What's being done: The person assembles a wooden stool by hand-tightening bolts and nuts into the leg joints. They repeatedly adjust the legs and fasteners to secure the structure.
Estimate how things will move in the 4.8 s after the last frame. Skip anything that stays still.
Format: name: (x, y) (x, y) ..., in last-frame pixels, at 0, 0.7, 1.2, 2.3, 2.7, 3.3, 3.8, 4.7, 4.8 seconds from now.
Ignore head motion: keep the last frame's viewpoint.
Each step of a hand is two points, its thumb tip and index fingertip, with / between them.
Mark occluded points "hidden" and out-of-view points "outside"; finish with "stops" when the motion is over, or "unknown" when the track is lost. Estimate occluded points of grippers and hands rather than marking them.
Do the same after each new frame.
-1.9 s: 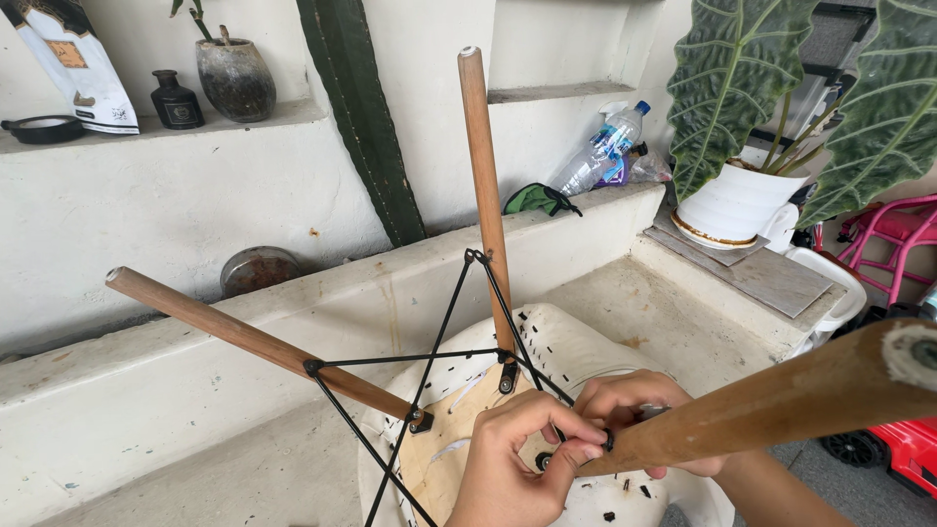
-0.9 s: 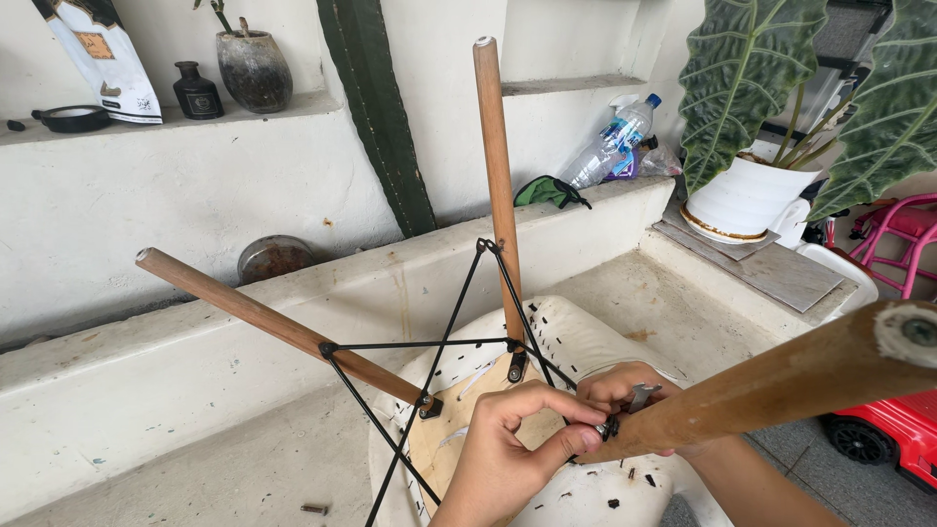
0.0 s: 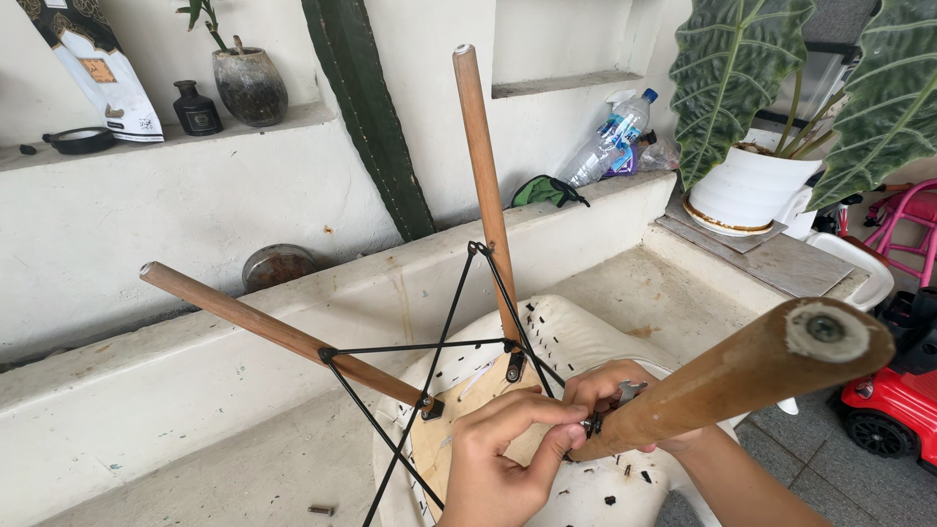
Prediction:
left hand: (575, 430)/(573, 415) (582, 427)/(576, 414) (580, 433)/(576, 415) (588, 431)/(581, 418) (582, 428)/(574, 419) (584, 442)/(582, 427) (582, 429)/(575, 418) (587, 440)/(590, 424) (585, 428)/(571, 395)
right hand: (625, 454)/(590, 429) (629, 454)/(622, 427) (619, 424)/(600, 430) (632, 457)/(599, 431) (630, 447)/(609, 427) (623, 442)/(588, 433) (596, 429)/(599, 430) (614, 422)/(595, 421) (613, 426)/(596, 427)

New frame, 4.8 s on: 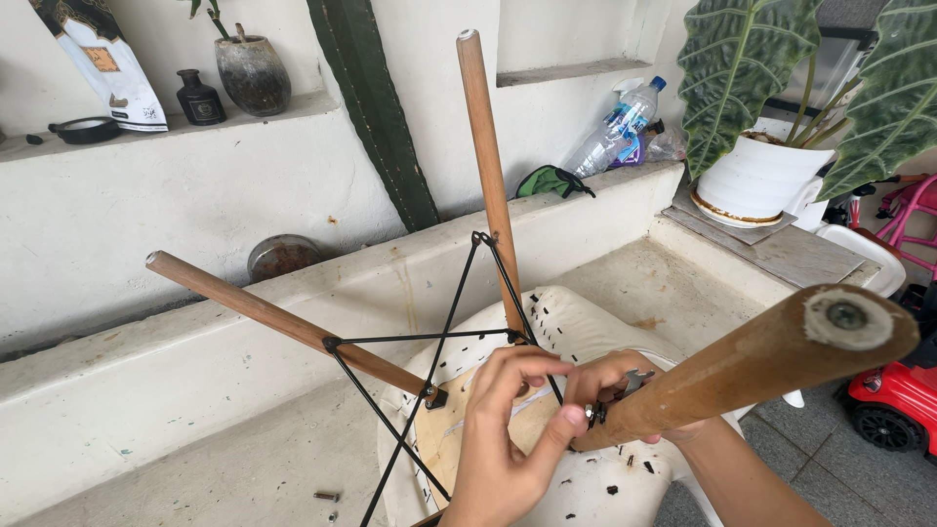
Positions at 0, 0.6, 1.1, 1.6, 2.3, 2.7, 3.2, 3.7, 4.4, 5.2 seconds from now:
silver open-ended wrench: (637, 381) (638, 381) (637, 383) (639, 385) (631, 381) (637, 382) (667, 410) (698, 439) (539, 426) (533, 410)
left hand: (586, 424)/(572, 390) (598, 437)/(597, 425) (587, 424)/(583, 405) (591, 430)/(579, 416) (594, 429)/(582, 414) (593, 423)/(585, 414) (585, 429)/(582, 409) (657, 491)/(643, 477) (523, 417)/(517, 426) (515, 405)/(506, 416)
right hand: (615, 421)/(598, 421) (620, 414)/(601, 419) (628, 438)/(605, 421) (642, 456)/(607, 421) (639, 449)/(601, 419) (649, 449)/(602, 405) (635, 438)/(592, 371) (744, 468)/(670, 422) (692, 451)/(656, 429) (696, 470)/(673, 384)

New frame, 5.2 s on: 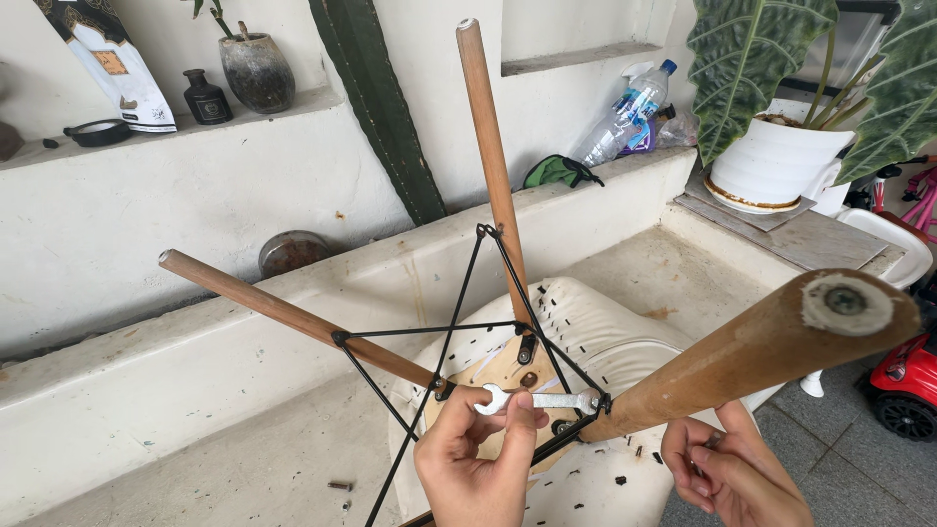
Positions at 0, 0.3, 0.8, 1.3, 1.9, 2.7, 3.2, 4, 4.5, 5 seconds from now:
silver open-ended wrench: (539, 400) (528, 413) (581, 421) (589, 410) (591, 411) (581, 418) (573, 424) hidden hidden hidden
metal hex key: hidden (716, 439) (713, 444) (715, 445) (719, 438) (704, 429) (647, 433) (645, 430) (640, 428) (637, 430)
left hand: (521, 395)/(512, 406) (515, 386)/(522, 390) (569, 445)/(565, 404) (576, 465)/(570, 398) (576, 458)/(575, 398) (558, 457)/(567, 413) (553, 454)/(560, 404) (555, 462)/(560, 405) stops
right hand: (706, 460)/(684, 374) (706, 458)/(686, 373) (700, 457)/(690, 373) (696, 459)/(688, 377) (708, 454)/(692, 379) (699, 443)/(685, 425) (666, 424)/(660, 406) (652, 411)/(641, 391) (652, 407)/(631, 383) (646, 415)/(628, 384)

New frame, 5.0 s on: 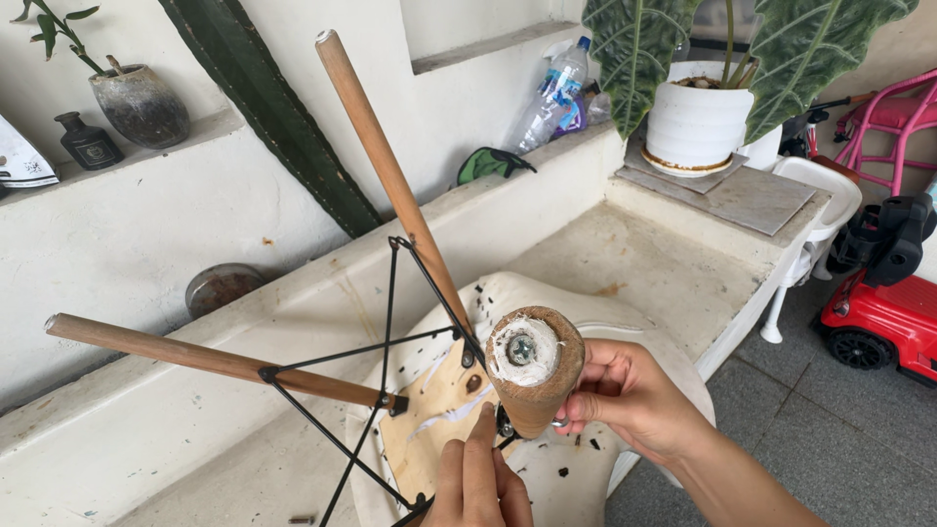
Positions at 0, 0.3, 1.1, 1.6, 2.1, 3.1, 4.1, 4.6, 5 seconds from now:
metal hex key: (559, 423) (557, 422) (559, 425) (571, 462) (571, 472) hidden (573, 459) (564, 468) (571, 460)
left hand: (483, 467)/(478, 413) (479, 466)/(478, 413) (482, 465)/(477, 415) (491, 463)/(487, 414) (499, 460)/(495, 416) (502, 458)/(499, 420) (502, 458)/(498, 435) (501, 457)/(499, 429) (512, 466)/(505, 424)
right hand: (566, 407)/(550, 377) (565, 401)/(565, 392) (564, 411)/(569, 402) (580, 432)/(579, 401) (574, 467)/(567, 444) (601, 401)/(580, 394) (583, 499)/(597, 485) (562, 484)/(580, 447) (564, 461)/(574, 433)

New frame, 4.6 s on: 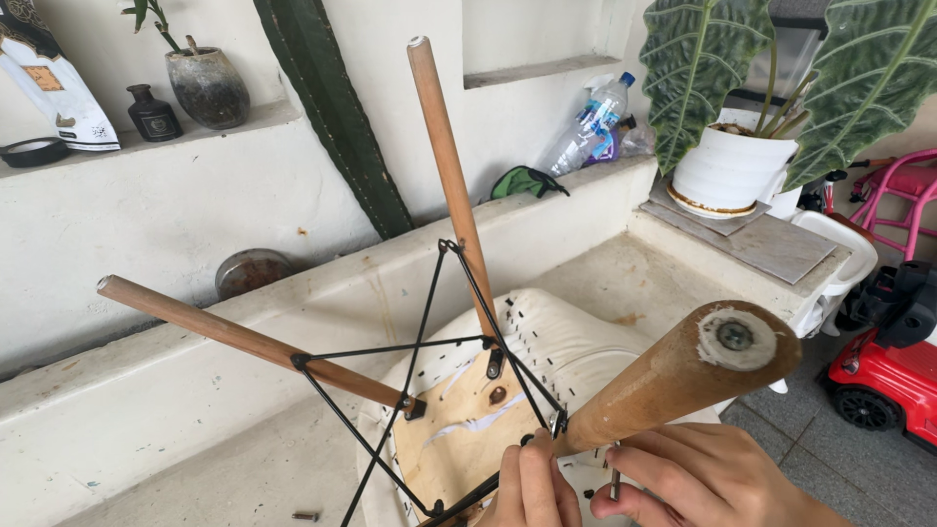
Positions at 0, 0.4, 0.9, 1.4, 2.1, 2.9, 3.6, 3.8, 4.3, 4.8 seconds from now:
silver open-ended wrench: (558, 425) (562, 427) (559, 428) (553, 433) (555, 445) (557, 451) (372, 512) outside (489, 462) (568, 442)
metal hex key: (615, 480) (630, 470) hidden hidden (605, 452) hidden hidden hidden hidden hidden
left hand: (538, 465)/(539, 437) (543, 477)/(540, 434) (538, 467)/(539, 432) (539, 469)/(538, 434) (552, 469)/(544, 448) (554, 474)/(546, 451) outside outside (486, 487)/(486, 454) (554, 486)/(549, 438)
right hand: (611, 496)/(633, 460) (624, 470)/(632, 444) (625, 371)/(612, 398) (610, 464)/(615, 493) (595, 478)/(595, 461) outside outside outside outside outside

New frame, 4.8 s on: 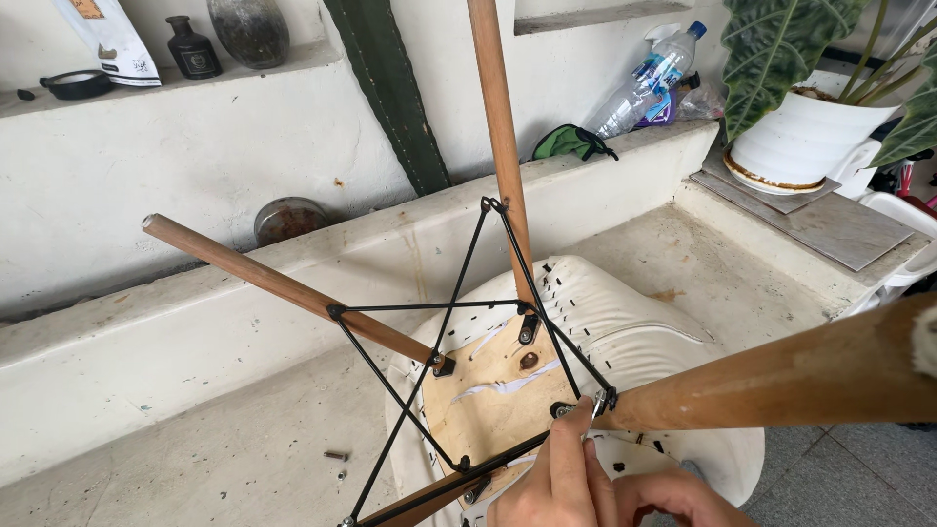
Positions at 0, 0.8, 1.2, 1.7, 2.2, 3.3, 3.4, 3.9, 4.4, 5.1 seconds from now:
metal hex key: hidden (681, 463) (686, 463) (689, 465) (708, 417) hidden hidden hidden (648, 459) (657, 446)
left hand: (579, 450)/(579, 403) (572, 471)/(573, 399) (585, 466)/(566, 391) (597, 457)/(575, 425) (583, 441)/(572, 398) (573, 436)/(569, 399) (576, 435)/(571, 395) (576, 430)/(575, 403) (577, 437)/(578, 410) (576, 435)/(578, 415)
right hand: outside (693, 480)/(686, 459) (694, 481)/(689, 461) (698, 481)/(693, 464) (709, 434)/(708, 395) (671, 414)/(672, 386) (671, 414)/(677, 390) (666, 399)/(663, 400) (661, 425)/(655, 403) (667, 453)/(663, 435)

